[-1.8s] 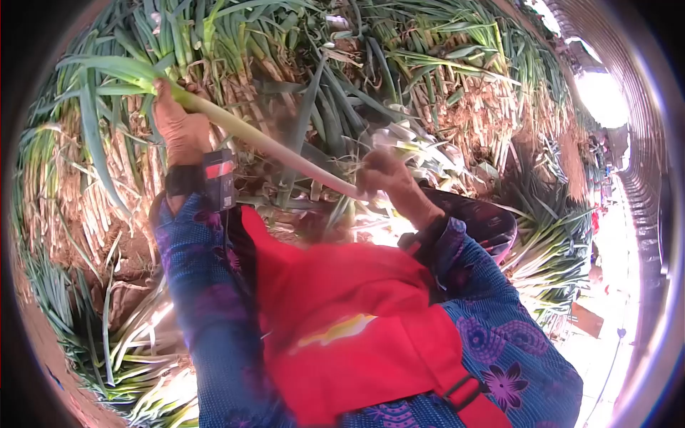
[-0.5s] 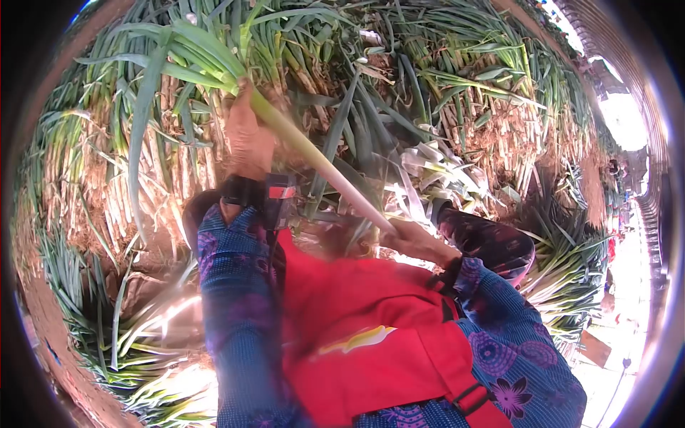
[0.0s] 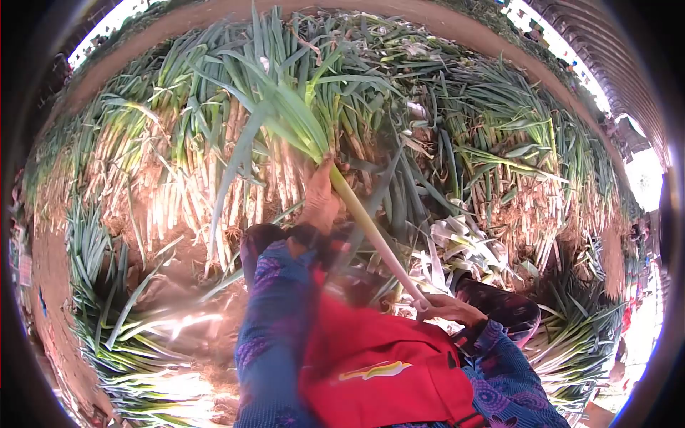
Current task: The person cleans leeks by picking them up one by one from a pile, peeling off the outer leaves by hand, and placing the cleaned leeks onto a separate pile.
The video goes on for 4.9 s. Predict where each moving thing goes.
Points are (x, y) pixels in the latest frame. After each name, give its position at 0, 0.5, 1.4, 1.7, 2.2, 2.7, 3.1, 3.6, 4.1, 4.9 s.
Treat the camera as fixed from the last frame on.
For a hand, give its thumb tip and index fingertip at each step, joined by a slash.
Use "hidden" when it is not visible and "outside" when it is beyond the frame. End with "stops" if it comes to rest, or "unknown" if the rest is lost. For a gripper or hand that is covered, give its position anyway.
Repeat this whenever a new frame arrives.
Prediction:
leek with a long drooping leaf: (340, 184) (345, 189) (336, 191) (338, 194) (322, 187) (334, 190) (333, 192) (327, 182) (252, 200) hidden
left hand: (327, 152)/(327, 153) (316, 143)/(321, 145) (297, 143)/(297, 145) (298, 144)/(298, 146) (290, 140)/(292, 142) (302, 138)/(304, 141) (299, 137)/(304, 139) (300, 144)/(308, 146) (187, 157)/(189, 159) (120, 359)/(120, 361)
right hand: (422, 312)/(414, 305) (429, 299)/(430, 296) (443, 275)/(435, 274) (456, 270)/(448, 270) (443, 297)/(447, 298) (417, 287)/(411, 284) (412, 285)/(412, 284) (450, 268)/(440, 271) (417, 282)/(414, 285) (420, 273)/(418, 276)

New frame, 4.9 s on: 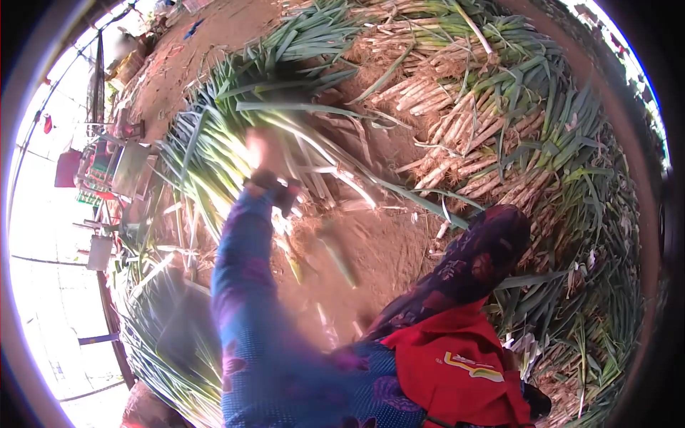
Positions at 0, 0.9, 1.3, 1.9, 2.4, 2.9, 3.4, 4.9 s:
leek with a slightly curved white stalk: hidden hidden hidden (596, 227) (596, 227) (602, 230) (612, 284) (603, 294)
left hand: (273, 127)/(266, 128) (589, 213)/(588, 207) (588, 193)/(588, 187) (584, 179)/(581, 174) (584, 184)/(583, 181) (586, 197)/(585, 194) (580, 249)/(573, 249) (593, 269)/(588, 265)
right hand: (502, 350)/(497, 350) (544, 293)/(544, 290) (553, 259)/(562, 253) (469, 355)/(470, 354) (541, 256)/(538, 259) (562, 255)/(559, 256) (549, 340)/(545, 335) (567, 305)/(575, 297)

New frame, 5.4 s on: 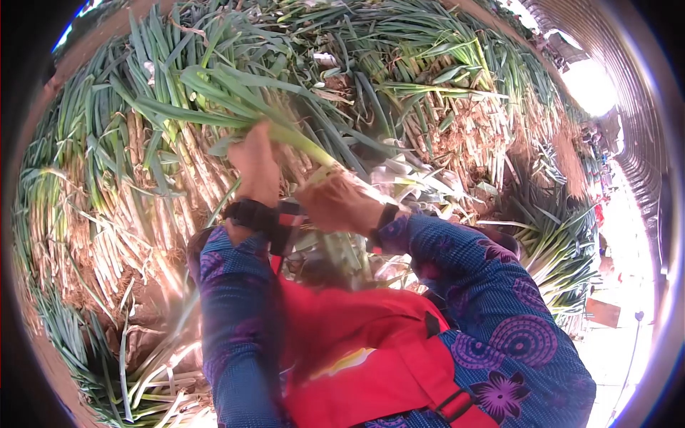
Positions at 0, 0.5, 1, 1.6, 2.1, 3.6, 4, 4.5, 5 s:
leek with a slightly curved white stalk: (300, 142) (276, 144) (301, 160) (298, 168) (302, 172) (283, 164) (285, 156) (277, 164) (272, 172)
left hand: (264, 116)/(259, 117) (224, 109)/(221, 115) (261, 117)/(256, 114) (295, 133)/(288, 133) (303, 144)/(294, 135) (267, 116)/(280, 103) (266, 110)/(271, 106) (276, 121)/(277, 119) (259, 120)/(257, 122)
right hand: (314, 204)/(313, 198) (367, 267)/(367, 255) (337, 177)/(336, 172) (309, 157)/(299, 157) (313, 163)/(304, 166) (333, 257)/(336, 260) (349, 199)/(340, 197) (316, 201)/(315, 200) (327, 204)/(331, 197)

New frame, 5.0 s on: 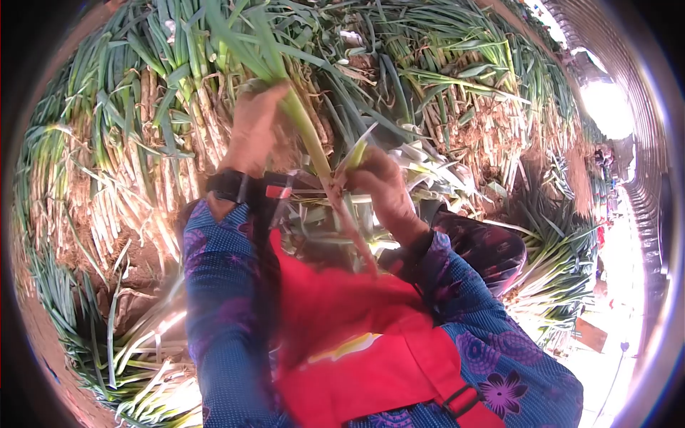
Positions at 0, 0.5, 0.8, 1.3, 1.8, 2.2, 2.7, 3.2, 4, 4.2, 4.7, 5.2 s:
leek with a slightly curved white stalk: (305, 128) (277, 112) (262, 112) (288, 110) (283, 110) (280, 114) (268, 110) (261, 107) (277, 112) (278, 113) (267, 115) (250, 125)
left hand: (286, 81)/(283, 83) (236, 75)/(232, 77) (219, 75)/(214, 82) (252, 71)/(246, 79) (255, 74)/(239, 85) (252, 77)/(237, 90) (230, 67)/(225, 78) (220, 69)/(208, 73) (249, 67)/(235, 70) (252, 69)/(241, 69) (235, 61)/(250, 64) (194, 71)/(210, 72)
right hand: (350, 176)/(355, 169) (441, 163)/(437, 165) (488, 182)/(485, 182) (352, 178)/(356, 160) (343, 175)/(348, 166) (333, 206)/(333, 198) (354, 240)/(348, 231) (406, 239)/(411, 237) (351, 205)/(347, 200) (351, 211)/(344, 206) (355, 210)/(344, 212) (384, 185)/(372, 190)

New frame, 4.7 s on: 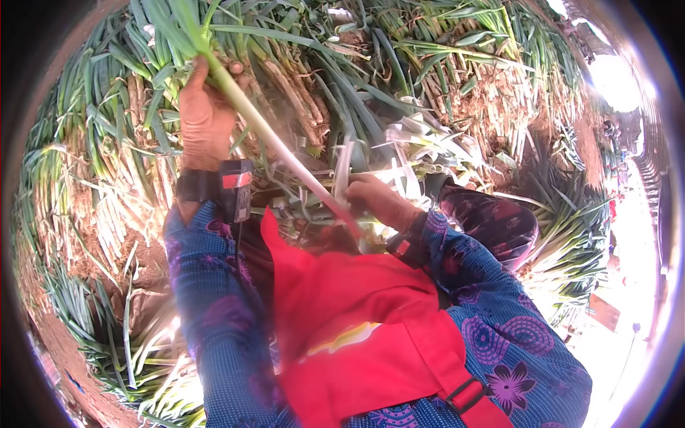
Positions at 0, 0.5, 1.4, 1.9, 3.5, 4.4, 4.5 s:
leek with a slightly curved white stalk: (241, 103) (227, 116) (262, 97) (288, 104) (145, 403) hidden hidden
left hand: (200, 56)/(216, 55) (165, 72)/(181, 70) (206, 71)/(234, 64) (232, 72)/(245, 80) (150, 419)/(136, 416) (165, 95)/(165, 87) (186, 91)/(185, 86)
right hand: (348, 190)/(338, 194) (379, 162)/(366, 168) (351, 173)/(333, 184) (389, 209)/(369, 211) (320, 232)/(329, 238) (329, 172)/(329, 173) (320, 154)/(319, 154)

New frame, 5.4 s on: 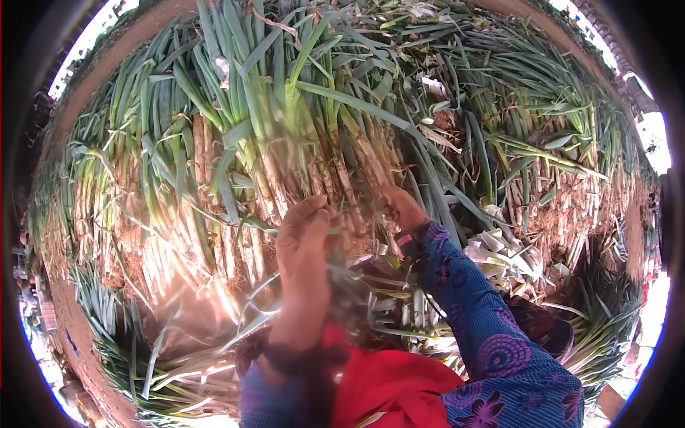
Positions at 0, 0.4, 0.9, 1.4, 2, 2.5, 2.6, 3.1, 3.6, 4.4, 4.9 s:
thick leek with broad green leaves: (355, 137) (384, 144) (416, 177) (467, 279) (517, 325) (506, 274) (463, 272) (426, 290) (451, 299) (477, 310) (494, 352)
left hand: (322, 213)/(323, 201) (326, 225)/(328, 214) (347, 227)/(347, 220) (399, 240)/(398, 240) (517, 319)/(517, 313) (518, 254)/(500, 218) (463, 255)/(442, 213) (417, 274)/(409, 236) (472, 306)/(459, 274) (486, 322)/(491, 281) (506, 356)/(516, 306)
right hand: (384, 192)/(375, 192) (428, 198)/(419, 203) (485, 256)/(471, 262) (531, 381)/(514, 380) outside (508, 381)/(495, 375) (496, 361)/(483, 353) (451, 333)/(443, 298) (462, 302)/(457, 283) (486, 317)/(463, 305) (466, 322)/(447, 321)

